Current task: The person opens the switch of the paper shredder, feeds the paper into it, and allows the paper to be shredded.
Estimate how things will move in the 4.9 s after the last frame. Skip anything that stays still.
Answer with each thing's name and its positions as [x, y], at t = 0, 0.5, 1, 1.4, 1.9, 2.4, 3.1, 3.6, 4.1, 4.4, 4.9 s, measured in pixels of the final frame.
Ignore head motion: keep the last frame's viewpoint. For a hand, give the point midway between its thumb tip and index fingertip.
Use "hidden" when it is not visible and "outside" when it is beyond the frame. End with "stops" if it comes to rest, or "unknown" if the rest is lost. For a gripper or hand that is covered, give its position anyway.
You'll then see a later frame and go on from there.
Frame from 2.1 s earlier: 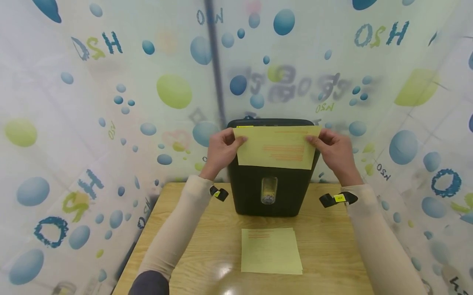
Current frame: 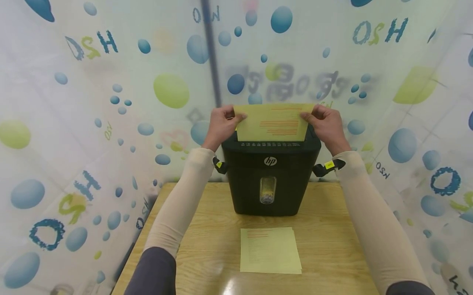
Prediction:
yellow paper sheet with red text: [273, 123] [272, 125] [271, 126] [270, 127] [270, 129] [270, 133] [269, 137] hidden hidden hidden hidden
left hand: [240, 118] [242, 119] [240, 122] [237, 125] [237, 130] [242, 124] [237, 125] [233, 132] [224, 147] [221, 162] [225, 187]
right hand: [302, 118] [299, 122] [297, 123] [295, 124] [294, 128] [295, 125] [294, 130] [297, 138] [309, 150] [315, 163] [310, 187]

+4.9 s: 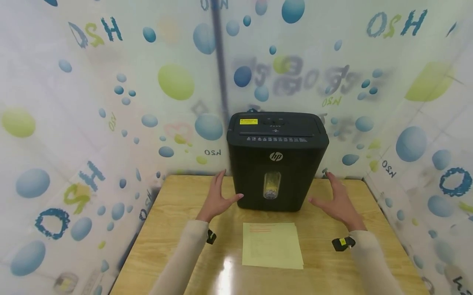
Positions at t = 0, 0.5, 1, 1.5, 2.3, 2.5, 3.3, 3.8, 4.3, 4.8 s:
yellow paper sheet with faint print: [271, 245] [271, 245] [271, 245] [271, 245] [271, 245] [271, 242] [275, 232] [275, 232] [276, 227] [276, 216]
left hand: [229, 182] [238, 208] [251, 230] [255, 246] [256, 247] [256, 245] [249, 240] [249, 229] [249, 220] [248, 210]
right hand: [315, 184] [299, 210] [284, 232] [278, 243] [277, 246] [277, 249] [291, 232] [299, 227] [292, 214] [297, 207]

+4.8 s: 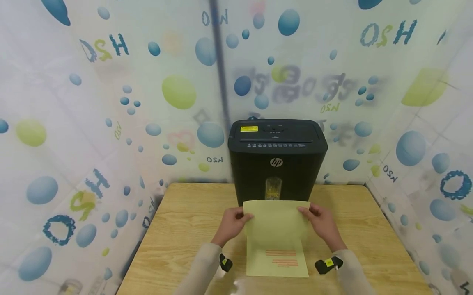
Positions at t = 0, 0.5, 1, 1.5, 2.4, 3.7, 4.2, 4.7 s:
yellow paper sheet with faint print: [276, 220] [276, 206] [276, 192] [277, 180] [280, 150] [278, 121] [278, 123] [278, 126]
left hand: [250, 216] [247, 205] [243, 193] [247, 179] [244, 152] [244, 122] [249, 119] [250, 125]
right hand: [299, 212] [299, 199] [303, 186] [305, 175] [310, 142] [304, 109] [303, 113] [305, 121]

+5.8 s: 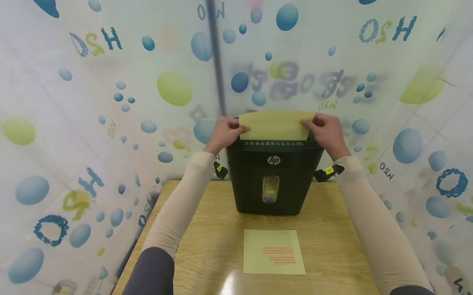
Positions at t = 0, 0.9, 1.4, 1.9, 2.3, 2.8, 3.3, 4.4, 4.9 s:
yellow paper sheet with faint print: [275, 126] [274, 133] [273, 138] hidden hidden hidden hidden hidden hidden
left hand: [245, 130] [245, 127] [245, 126] [240, 133] [232, 145] [227, 162] [226, 183] [249, 236] [253, 247]
right hand: [303, 126] [297, 126] [298, 130] [300, 137] [310, 148] [318, 163] [312, 183] [282, 233] [277, 243]

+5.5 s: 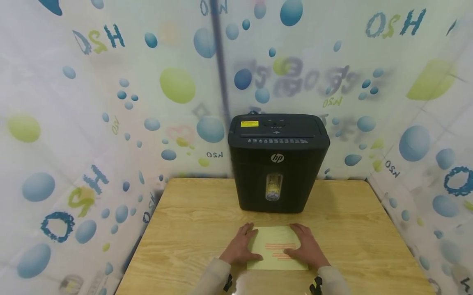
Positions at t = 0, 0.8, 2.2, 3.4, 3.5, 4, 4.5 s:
yellow paper sheet with red text: [276, 248] [276, 248] [276, 233] [276, 204] [276, 201] [275, 195] [273, 186]
left hand: [256, 244] [256, 239] [244, 223] [241, 195] [241, 193] [240, 186] [237, 178]
right hand: [283, 237] [290, 240] [292, 224] [294, 197] [294, 194] [295, 187] [295, 180]

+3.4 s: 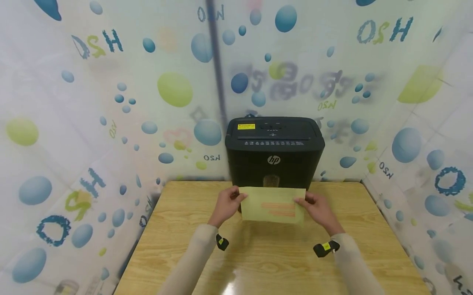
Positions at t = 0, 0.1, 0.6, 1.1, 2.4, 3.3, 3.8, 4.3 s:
yellow paper sheet with red text: [273, 205] [273, 202] [272, 195] [271, 186] [277, 155] [278, 131] [278, 121] [275, 118]
left hand: [238, 197] [239, 195] [237, 188] [235, 179] [237, 148] [236, 124] [241, 113] [242, 107]
right hand: [290, 198] [291, 196] [291, 188] [292, 181] [302, 148] [308, 128] [306, 119] [299, 110]

